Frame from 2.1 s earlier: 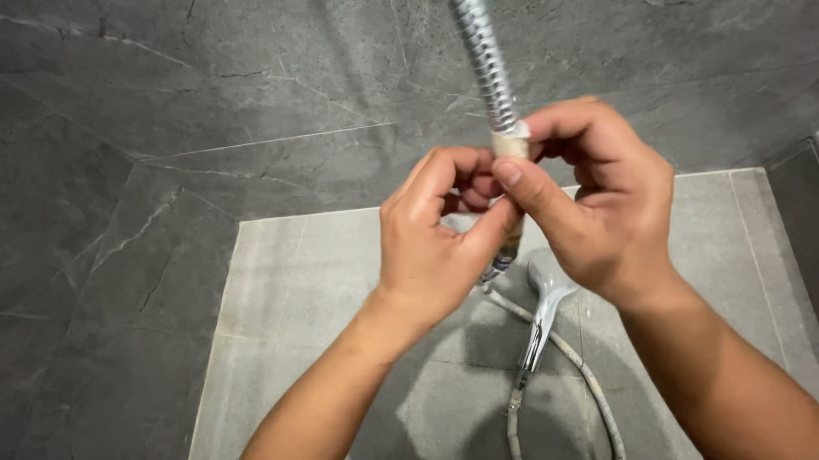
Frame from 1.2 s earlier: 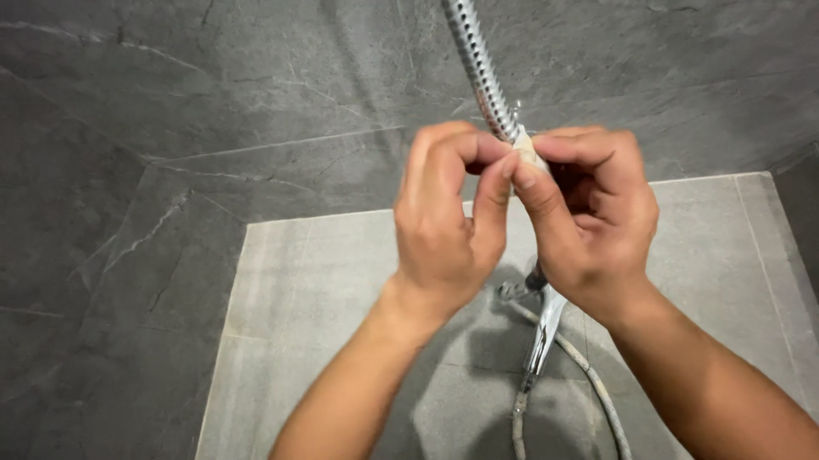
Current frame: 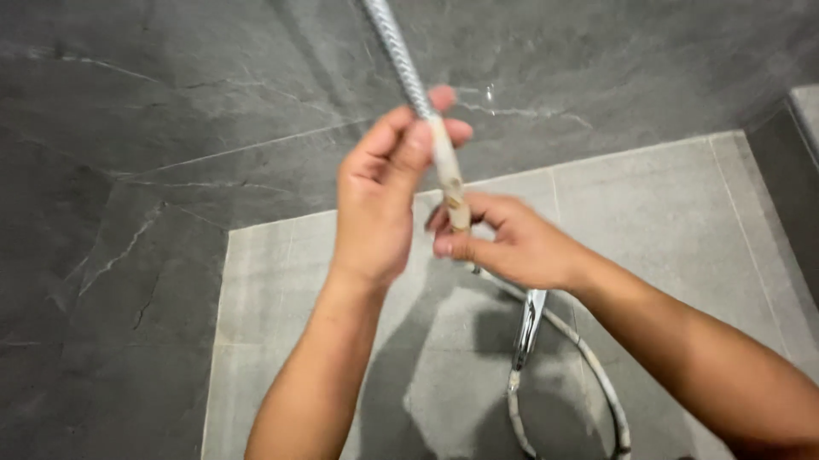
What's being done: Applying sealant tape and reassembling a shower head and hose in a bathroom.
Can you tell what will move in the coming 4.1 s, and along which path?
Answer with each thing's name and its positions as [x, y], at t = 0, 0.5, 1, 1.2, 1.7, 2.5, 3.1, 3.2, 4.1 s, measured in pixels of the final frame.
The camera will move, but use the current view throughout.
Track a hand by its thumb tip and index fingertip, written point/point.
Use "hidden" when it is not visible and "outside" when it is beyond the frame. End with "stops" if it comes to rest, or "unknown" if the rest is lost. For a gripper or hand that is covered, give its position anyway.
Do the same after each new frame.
flexible metal shower hose: [420, 102] [489, 230] [480, 261] [477, 258] [477, 258] [477, 249] [470, 269] [470, 277] [469, 228]
white printed wrapping strip: [462, 230] [485, 213] [487, 236] [483, 238] [494, 215] [516, 195] [439, 251] [450, 248] [437, 192]
long cream stained wrapping strip: [449, 172] [458, 125] [453, 142] [429, 143] [450, 166] [466, 141] [433, 140] [437, 143] [413, 134]
short off-white tape band: [435, 125] [433, 68] [433, 90] [401, 86] [433, 121] [450, 94] [415, 97] [418, 105] [390, 94]
left hand: [425, 136]/[443, 103] [476, 211]/[475, 185] [474, 228]/[474, 220] [481, 238]/[480, 213] [480, 241]/[481, 215] [479, 232]/[485, 195] [409, 168]/[457, 203] [404, 168]/[464, 200] [454, 191]/[435, 199]
right hand: [447, 245]/[439, 226] [480, 249]/[472, 246] [489, 252]/[469, 258] [490, 253]/[479, 261] [491, 221]/[472, 227] [498, 202]/[487, 189] [460, 249]/[456, 212] [470, 237]/[468, 212] [472, 204]/[447, 202]

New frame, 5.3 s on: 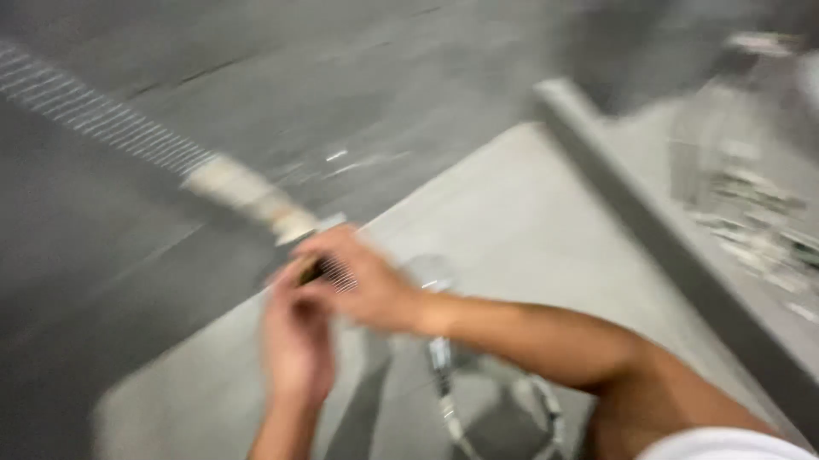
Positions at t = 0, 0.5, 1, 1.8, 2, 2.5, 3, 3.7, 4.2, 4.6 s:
flexible metal shower hose: [337, 272] [321, 266] [296, 267] [311, 292] [324, 290] [346, 292] [325, 310] [328, 274] [328, 278] [345, 272]
long cream stained wrapping strip: [253, 199] [222, 192] [255, 194] [250, 211] [259, 220] [277, 219] [279, 212] [257, 198] [261, 215] [292, 236]
short off-white tape band: [207, 174] [181, 171] [219, 163] [210, 175] [215, 181] [230, 184] [239, 171] [203, 161] [204, 179] [253, 204]
left hand: [283, 281]/[309, 264] [266, 223]/[303, 199] [267, 227]/[280, 205] [274, 248]/[285, 240] [274, 253]/[293, 239] [327, 267]/[314, 233] [329, 272]/[306, 245] [314, 249]/[304, 224] [311, 250]/[295, 221] [307, 272]/[289, 244]
right hand: [307, 296]/[298, 263] [481, 245]/[468, 226] unknown

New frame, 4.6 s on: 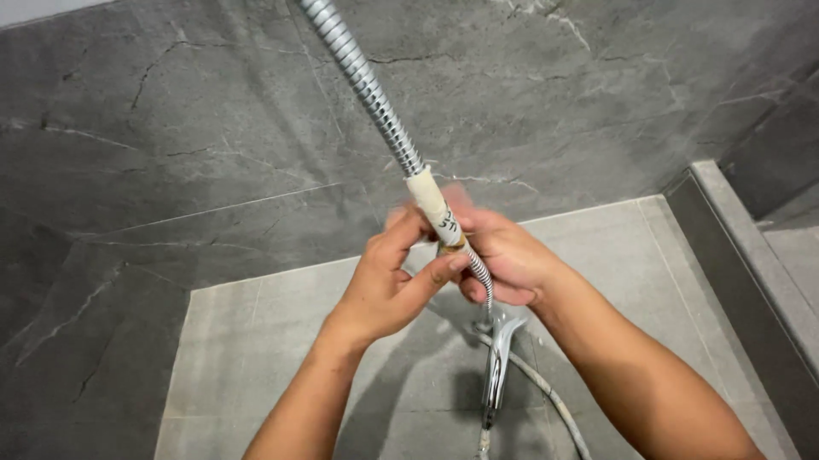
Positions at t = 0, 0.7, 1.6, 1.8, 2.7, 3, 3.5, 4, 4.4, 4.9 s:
flexible metal shower hose: [481, 271] [441, 255] [473, 311] [479, 246] [442, 262] [439, 260] [425, 249] [418, 254] [414, 289] [401, 240]
long cream stained wrapping strip: [444, 222] [464, 253] [476, 227] [546, 207] [513, 188] [482, 216] [486, 143] [492, 154] [465, 159] [697, 247]
short off-white tape band: [421, 184] [403, 146] [430, 159] [433, 171] [420, 184] [430, 179] [444, 164] [416, 178] [411, 201] [368, 190]
left hand: [459, 260]/[450, 230] [405, 202]/[387, 185] [475, 252]/[469, 233] [442, 203]/[403, 155] [448, 213]/[437, 175] [441, 215]/[416, 181] [422, 211]/[447, 193] [414, 184]/[411, 181] [397, 193]/[430, 215] [352, 191]/[373, 172]
right hand: [448, 217]/[420, 229] [439, 227]/[431, 191] [457, 239]/[466, 178] [482, 200]/[463, 188] [459, 161]/[456, 159] [452, 186]/[455, 194] [470, 103]/[483, 112] [477, 138]/[454, 131] [465, 137]/[458, 137] [730, 253]/[692, 242]

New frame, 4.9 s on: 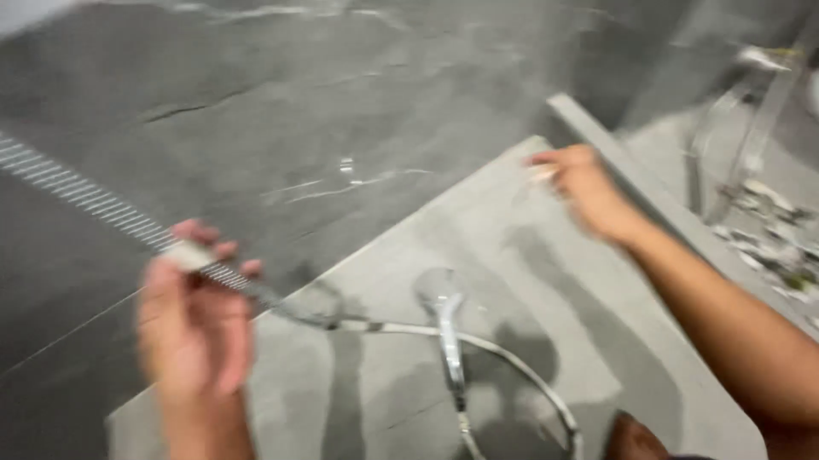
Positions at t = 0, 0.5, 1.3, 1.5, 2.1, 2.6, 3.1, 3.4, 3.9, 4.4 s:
flexible metal shower hose: [256, 291] [270, 281] [279, 279] [262, 289] [261, 297] [268, 292] [257, 297] [265, 296] [275, 309] [277, 303]
short off-white tape band: [188, 256] [224, 210] [223, 229] [221, 234] [217, 247] [232, 240] [220, 231] [223, 228] [243, 234] [248, 234]
left hand: [166, 266]/[187, 233] [201, 214]/[195, 202] [211, 246]/[213, 204] [222, 253]/[213, 230] [244, 261]/[202, 245] [238, 263]/[223, 223] [229, 252]/[197, 224] [205, 254]/[195, 239] [235, 246]/[228, 242] [231, 243]/[224, 245]
right hand: [568, 169]/[540, 169] [541, 137]/[546, 117] [257, 222]/[239, 246] [256, 233]/[249, 218] [239, 234]/[220, 222] [254, 231]/[235, 213] [249, 259]/[217, 207] [251, 248]/[232, 204] [256, 256]/[244, 210] [268, 258]/[254, 216]

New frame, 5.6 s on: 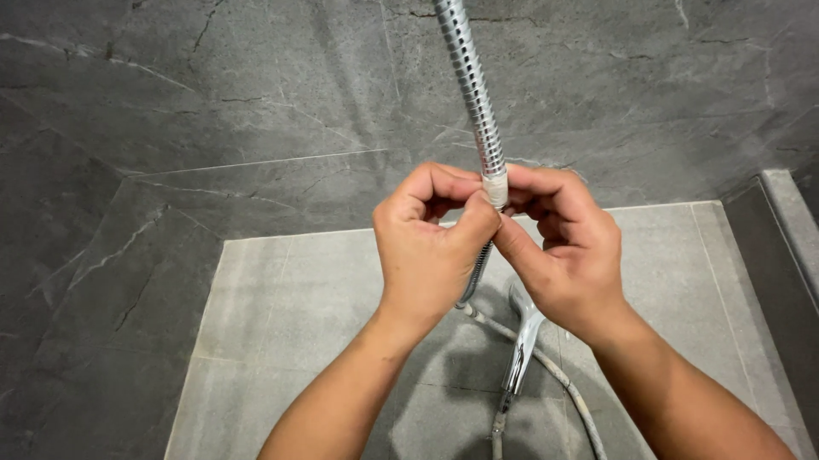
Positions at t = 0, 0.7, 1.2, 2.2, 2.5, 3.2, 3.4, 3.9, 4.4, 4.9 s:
flexible metal shower hose: [480, 266] [476, 266] [466, 271] [509, 265] [586, 252] [504, 269] [499, 268] [485, 253] [467, 186] [402, 234]
short off-white tape band: [495, 188] [491, 186] [477, 190] [476, 203] [586, 186] [473, 190] [468, 195] [520, 186] [435, 322] [764, 247]
left hand: [488, 193]/[480, 193] [479, 202]/[473, 192] [469, 202]/[456, 197] [461, 204]/[453, 213] [435, 203]/[432, 208] [454, 194]/[461, 210] [452, 198]/[464, 210] [461, 216]/[499, 212] [485, 211]/[472, 179] [382, 194]/[379, 174]
right hand: [492, 224]/[505, 175] [487, 219]/[502, 173] [480, 225]/[488, 176] [511, 224]/[484, 197] [594, 212]/[578, 198] [500, 225]/[478, 184] [495, 228]/[471, 188] [542, 191]/[542, 188] [466, 348]/[472, 339] [742, 291]/[729, 284]

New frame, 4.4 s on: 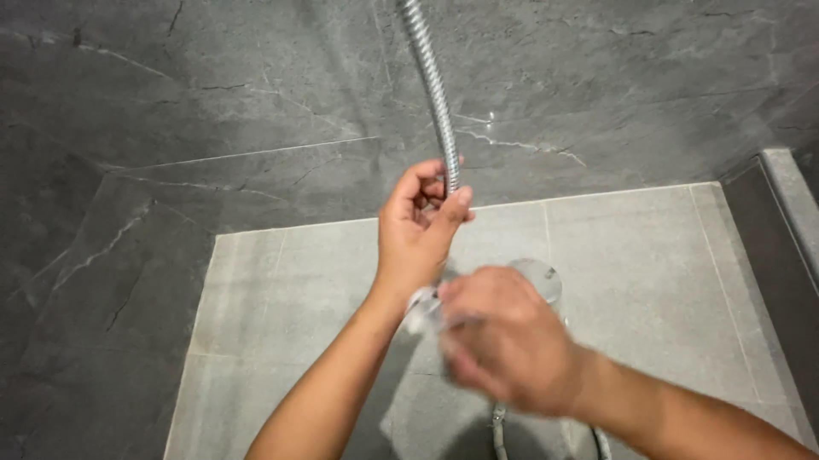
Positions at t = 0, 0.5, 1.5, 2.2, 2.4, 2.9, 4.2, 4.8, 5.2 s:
flexible metal shower hose: [452, 179] [392, 229] [538, 254] [534, 303] [529, 302] [547, 279] [569, 302] [583, 291] [571, 287]
short off-white tape band: [424, 310] [760, 226] hidden hidden hidden hidden hidden hidden hidden
grey-white and green wrapping strip: [447, 311] [447, 311] [581, 280] [559, 277] [551, 268] [546, 292] [556, 296] [561, 298] [564, 302]
left hand: [471, 202]/[457, 172] [371, 191]/[367, 172] [509, 271]/[520, 264] [524, 311]/[544, 330] [521, 302]/[542, 321] [532, 320]/[535, 306] [567, 339]/[552, 284] [556, 329]/[573, 332] [552, 327]/[561, 321]
right hand: [455, 335]/[459, 325] [740, 272]/[726, 266] [535, 305]/[535, 275] [554, 292]/[539, 285] [542, 291]/[545, 290] [525, 317]/[537, 314] [583, 326]/[560, 297] [586, 321]/[594, 326] [550, 324]/[576, 321]

